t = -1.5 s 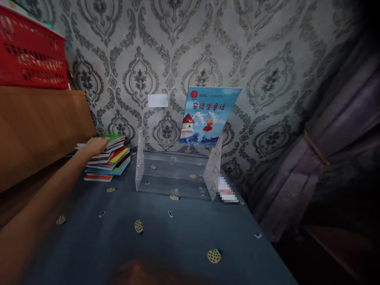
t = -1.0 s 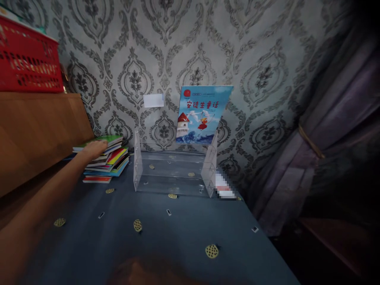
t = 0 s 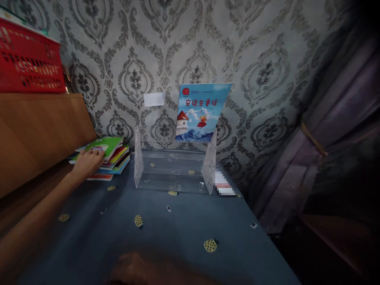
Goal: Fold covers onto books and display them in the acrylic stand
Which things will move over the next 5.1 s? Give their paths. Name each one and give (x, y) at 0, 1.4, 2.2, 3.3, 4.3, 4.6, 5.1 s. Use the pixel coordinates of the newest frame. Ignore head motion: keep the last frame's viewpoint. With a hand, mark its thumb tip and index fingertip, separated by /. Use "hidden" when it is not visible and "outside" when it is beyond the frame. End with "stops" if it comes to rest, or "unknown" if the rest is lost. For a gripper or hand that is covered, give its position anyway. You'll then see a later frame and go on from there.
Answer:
green book: (101, 148) (100, 186) (123, 227) (174, 252) (176, 251) (182, 253) (190, 249)
left hand: (102, 158)/(103, 154) (102, 203)/(108, 189) (119, 216)/(118, 208) (146, 234)/(142, 233) (183, 221)/(183, 217) (190, 222)/(189, 220) (204, 239)/(209, 229)
right hand: outside outside/(98, 284) (137, 249)/(128, 242) (195, 222)/(190, 220) (200, 226)/(194, 217) (204, 221)/(197, 213) (207, 219)/(200, 215)

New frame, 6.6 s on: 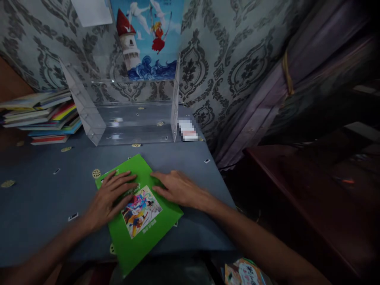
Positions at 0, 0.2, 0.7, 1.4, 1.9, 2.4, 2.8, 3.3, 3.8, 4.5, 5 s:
green book: (138, 207) (127, 203) (120, 198) (120, 196) (119, 198) (122, 197) (117, 196) (110, 195) stops
left hand: (131, 195)/(138, 185) (128, 175)/(132, 169) (127, 157)/(128, 155) (120, 158)/(124, 148) (121, 157)/(128, 153) (160, 178)/(152, 167) (154, 179)/(153, 172) (149, 185)/(149, 175) (147, 185)/(151, 174) stops
right hand: (153, 189)/(149, 177) (145, 207)/(137, 183) (132, 218)/(123, 199) (128, 148)/(122, 147) (156, 155)/(150, 155) (162, 154)/(155, 155) (160, 156)/(155, 157) (155, 163)/(150, 163) (155, 165)/(150, 164) (156, 168)/(151, 167) (157, 171)/(150, 170)

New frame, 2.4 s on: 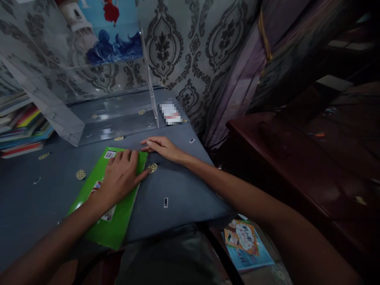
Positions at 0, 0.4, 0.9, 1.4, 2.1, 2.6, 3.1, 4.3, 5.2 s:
green book: (110, 192) (104, 193) (95, 193) stops
left hand: (146, 166)/(137, 158) (140, 168)/(140, 162) (135, 176)/(135, 166) (134, 175)/(137, 164) stops
right hand: (144, 142)/(138, 145) (142, 144)/(137, 147) (137, 153)/(133, 154) (138, 155)/(133, 154) (140, 157)/(135, 158) (141, 160)/(134, 160) (141, 159)/(133, 159) (144, 168)/(141, 172) (143, 167)/(141, 171)

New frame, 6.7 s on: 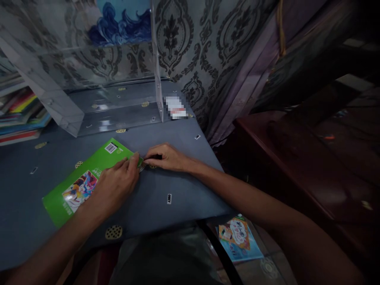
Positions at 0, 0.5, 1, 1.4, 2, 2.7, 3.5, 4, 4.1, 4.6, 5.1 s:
left hand: (136, 167)/(138, 155) (135, 169)/(139, 156) (134, 168)/(138, 157) (135, 169)/(139, 157) (135, 168)/(138, 156) (135, 169)/(139, 157) (136, 169)/(139, 156) (136, 169)/(138, 155) (136, 169)/(139, 156) (118, 170)/(121, 166) (87, 182)/(88, 172)
right hand: (144, 162)/(144, 165) (144, 161)/(144, 166) (146, 161)/(144, 166) (144, 161)/(144, 165) (147, 161)/(144, 165) (144, 162)/(144, 165) (144, 162)/(144, 164) (147, 159)/(144, 162) (147, 157)/(143, 159) (141, 171)/(144, 173) (129, 161)/(122, 155)

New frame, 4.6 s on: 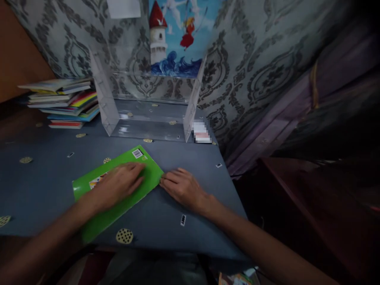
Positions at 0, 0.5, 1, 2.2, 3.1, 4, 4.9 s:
green book: (116, 188) (115, 184) (117, 175) (126, 177) stops
left hand: (141, 175)/(143, 172) (112, 178)/(113, 169) (125, 205)/(123, 182) (142, 207)/(143, 191) (144, 207)/(143, 192) (143, 207)/(144, 197) (143, 206)/(143, 196)
right hand: (161, 183)/(161, 185) (151, 170)/(145, 162) (144, 155)/(138, 148) (155, 196)/(147, 194) (158, 206)/(149, 201) (156, 206)/(148, 197) (156, 204)/(154, 202)

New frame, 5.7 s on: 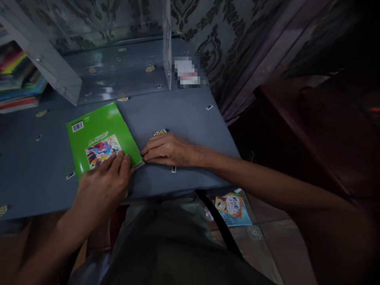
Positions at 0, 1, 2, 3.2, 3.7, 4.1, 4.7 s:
left hand: (130, 166)/(129, 157) (121, 168)/(128, 158) (119, 172)/(130, 160) (121, 173)/(130, 162) (121, 174)/(131, 161) (122, 175)/(131, 159) (124, 176)/(137, 158)
right hand: (145, 160)/(145, 164) (145, 161)/(145, 164) (145, 163)/(142, 164) (143, 164)/(140, 164) (142, 164)/(139, 164) (143, 165)/(141, 166) (143, 168)/(144, 168)

